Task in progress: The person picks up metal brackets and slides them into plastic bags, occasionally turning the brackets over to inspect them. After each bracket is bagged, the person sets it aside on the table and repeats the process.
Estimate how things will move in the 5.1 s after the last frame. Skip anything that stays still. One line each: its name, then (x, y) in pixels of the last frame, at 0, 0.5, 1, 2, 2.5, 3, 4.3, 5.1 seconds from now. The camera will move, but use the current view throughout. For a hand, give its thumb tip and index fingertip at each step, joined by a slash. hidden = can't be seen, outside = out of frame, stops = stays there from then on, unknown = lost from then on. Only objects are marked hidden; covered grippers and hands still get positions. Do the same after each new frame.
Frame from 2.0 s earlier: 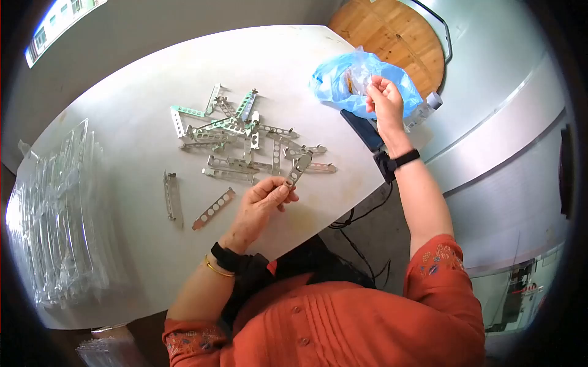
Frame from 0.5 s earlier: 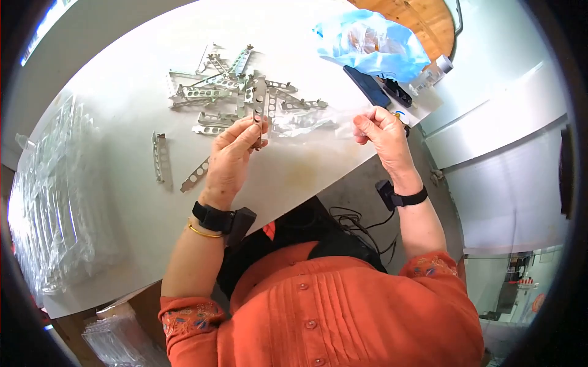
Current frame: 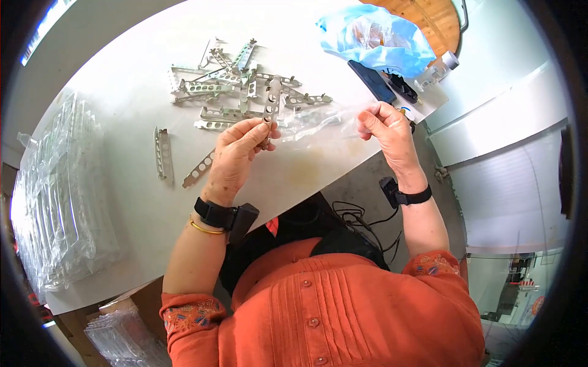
perforated metal bracket: (272, 105) (270, 105) (265, 116) (298, 131) (305, 139) (305, 137) (308, 139) (312, 135)
clear plastic sleeve bag: (317, 125) (324, 118) (329, 106) (384, 89) (357, 98) (342, 118) (315, 131) (314, 134)
left hand: (261, 126)/(272, 123) (259, 127)/(270, 125) (260, 126)/(271, 122) (286, 142)/(293, 149) (291, 150)/(297, 156) (294, 150)/(295, 157) (290, 148)/(291, 151) (290, 148)/(289, 149)
right hand: (365, 113)/(363, 118) (370, 105)/(367, 105) (392, 95)/(375, 91) (367, 98)/(358, 105) (347, 108)/(342, 118) (308, 141)/(307, 140) (296, 155)/(295, 162) (297, 159)/(296, 154)

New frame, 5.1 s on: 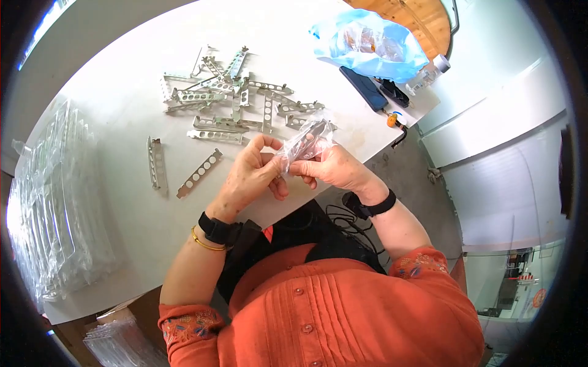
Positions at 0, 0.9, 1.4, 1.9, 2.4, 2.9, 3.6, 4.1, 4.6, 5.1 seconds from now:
perforated metal bracket: (305, 143) (302, 154) (304, 169) (311, 152) (320, 157) (298, 173) (45, 224) (50, 206) hidden hidden
clear plastic sleeve bag: (308, 142) (302, 154) (304, 170) (309, 153) (318, 157) (298, 173) (45, 224) (50, 206) hidden hidden
perforated metal bracket: (153, 162) (153, 162) (153, 162) (153, 162) (153, 162) (153, 162) (153, 162) (153, 162) (153, 162) (166, 128)
perforated metal bracket: (199, 172) (199, 172) (199, 172) (199, 172) (199, 172) (199, 172) (199, 172) (199, 172) (199, 172) (199, 137)
left hand: (284, 157)/(283, 158) (274, 147)/(282, 151) (281, 156)/(291, 158) (277, 154)/(278, 151) (255, 143)/(261, 134) (273, 199)/(267, 196) (46, 234)/(43, 231) (54, 219)/(52, 218) (81, 207)/(54, 203) (219, 151)/(192, 122)
right hand: (291, 168)/(290, 163) (323, 143)/(323, 144) (321, 157)/(322, 157) (333, 140)/(333, 141) (342, 146)/(344, 146) (333, 163)/(329, 154) (333, 147)/(329, 147) stops

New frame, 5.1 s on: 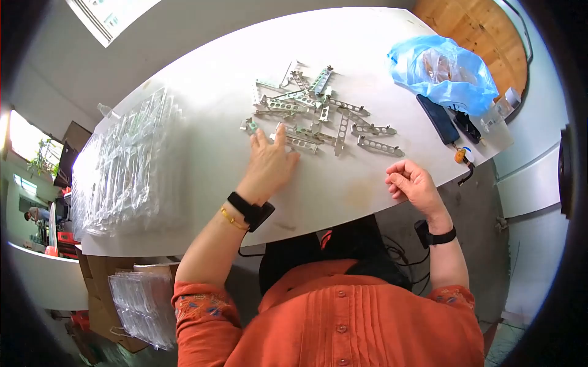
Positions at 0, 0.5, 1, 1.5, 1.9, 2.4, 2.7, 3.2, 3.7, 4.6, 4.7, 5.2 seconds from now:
perforated metal bracket: (252, 128) (280, 120) hidden hidden hidden hidden hidden hidden hidden hidden hidden hidden
perforated metal bracket: (379, 147) (379, 147) (379, 147) (379, 147) (379, 147) (379, 147) (379, 147) (379, 147) (375, 142) (332, 155) (329, 154) (326, 157)
left hand: (294, 155)/(275, 127) (355, 133)/(342, 100) (300, 148)/(283, 125) (300, 165)/(288, 150) (314, 157)/(308, 140) (303, 146)/(304, 151) (302, 146)/(304, 151) (303, 147)/(305, 151) (304, 147)/(305, 151) (308, 145)/(314, 146) (308, 145)/(312, 148) (301, 139)/(305, 146)
right hand: (393, 174)/(390, 173) (400, 172)/(395, 170) (400, 171)/(395, 169) (395, 172)/(393, 159) (384, 171)/(385, 143) (429, 80)/(427, 78) (429, 77)/(428, 75) (421, 68)/(421, 65) (381, 148)/(376, 131) (337, 159)/(338, 165) (335, 158)/(334, 163) (338, 165)/(337, 164)

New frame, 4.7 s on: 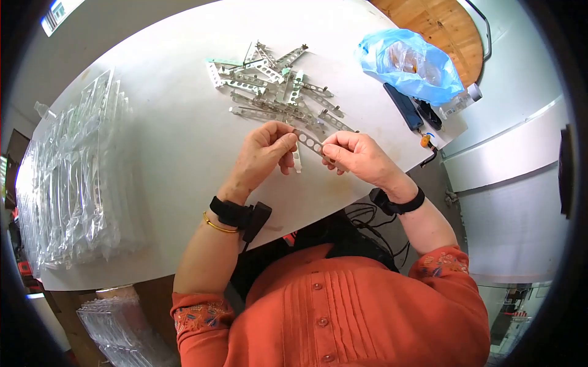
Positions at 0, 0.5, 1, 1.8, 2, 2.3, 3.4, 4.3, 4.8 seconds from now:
perforated metal bracket: (311, 143) (307, 146) (333, 159) (341, 174) (341, 174) (341, 174) (318, 152) (328, 148) (329, 149)
perforated metal bracket: (337, 123) (337, 123) (337, 123) (346, 123) (347, 117) (356, 118) (357, 127) stops
left hand: (295, 135)/(296, 137) (284, 128)/(286, 135) (310, 160)/(308, 159) (291, 145)/(293, 145) (291, 145)/(292, 144) (292, 145)/(293, 145) (305, 149)/(303, 146) (299, 143)/(301, 143) (302, 148)/(303, 141)
right hand: (326, 148)/(323, 153) (332, 155)/(326, 154) (358, 158)/(354, 155) (359, 135)/(358, 133) (365, 130)/(363, 131) (372, 131)/(369, 136) (343, 162)/(339, 161) (364, 147)/(355, 139) (370, 145)/(361, 136)

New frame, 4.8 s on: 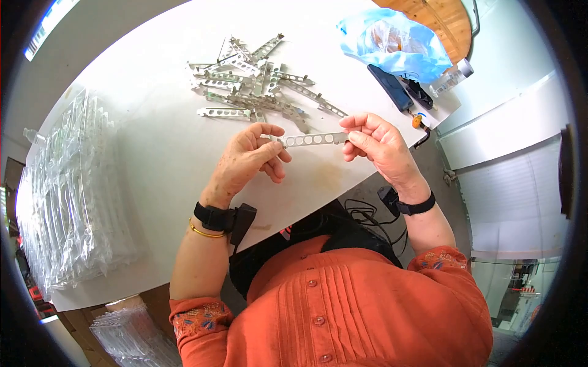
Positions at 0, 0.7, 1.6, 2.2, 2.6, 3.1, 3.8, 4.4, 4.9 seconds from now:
perforated metal bracket: (311, 140) (315, 139) (325, 144) (326, 146) (327, 145) (325, 142) (322, 139) stops
left hand: (280, 143)/(282, 135) (282, 144)/(282, 132) (286, 151)/(289, 140) (287, 154)/(290, 143) (286, 153)/(292, 140) (284, 149)/(289, 136) (281, 147)/(286, 136) stops
right hand: (353, 132)/(343, 124) (357, 129)/(346, 123) (372, 134)/(360, 130) (375, 136)/(362, 132) (375, 136)/(362, 131) (374, 137)/(361, 131) (367, 132)/(356, 128) (364, 133)/(352, 128) (364, 135)/(351, 129)

